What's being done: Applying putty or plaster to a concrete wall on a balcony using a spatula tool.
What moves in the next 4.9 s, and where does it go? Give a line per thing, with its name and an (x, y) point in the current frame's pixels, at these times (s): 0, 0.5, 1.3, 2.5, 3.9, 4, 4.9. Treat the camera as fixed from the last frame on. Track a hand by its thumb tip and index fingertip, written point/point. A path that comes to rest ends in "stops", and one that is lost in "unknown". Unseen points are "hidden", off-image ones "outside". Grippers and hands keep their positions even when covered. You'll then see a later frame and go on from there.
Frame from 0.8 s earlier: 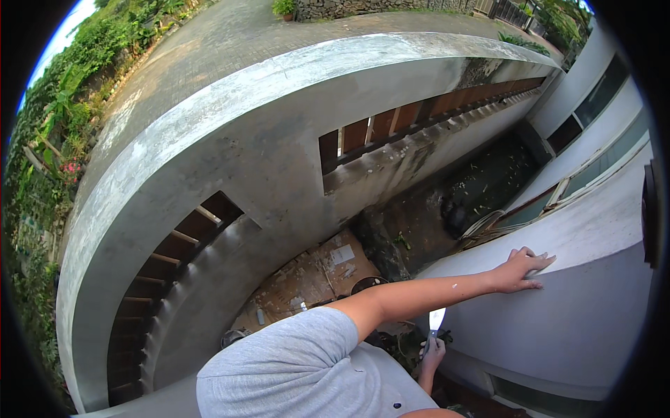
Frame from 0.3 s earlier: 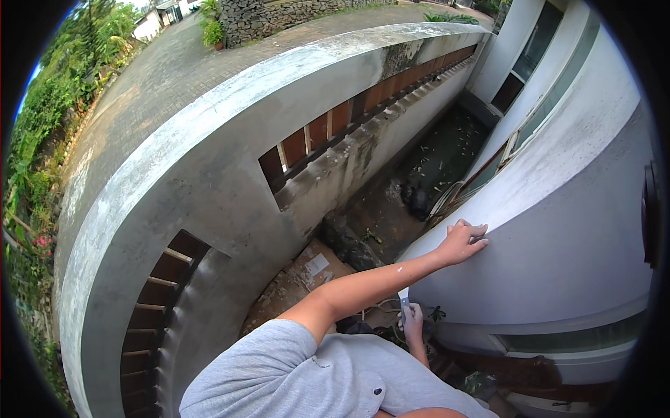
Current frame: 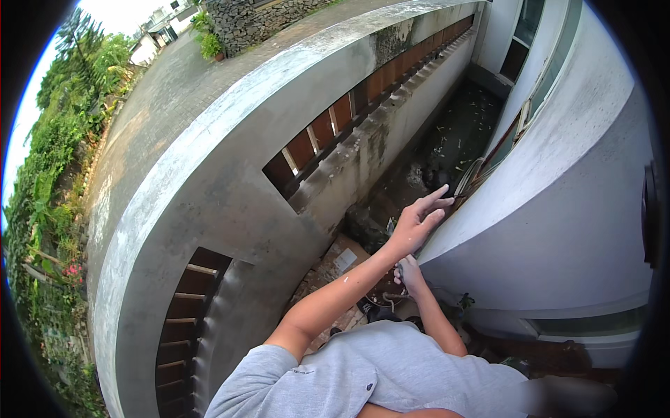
putty knife with dark handle: (400, 263) (373, 81) (368, 136) (278, 154) (282, 222) (286, 192) (330, 275)
left hand: (439, 213)/(443, 188) (269, 284)/(272, 282) (281, 317)/(285, 317) (302, 361)/(306, 361) (295, 351)/(300, 348) (294, 351)/(300, 348) (318, 377)/(314, 379)
right hand: (400, 256)/(396, 248) (371, 88)/(375, 85) (364, 152)/(373, 138) (290, 158)/(292, 148) (296, 229)/(292, 220) (291, 212)/(288, 198) (337, 275)/(341, 274)

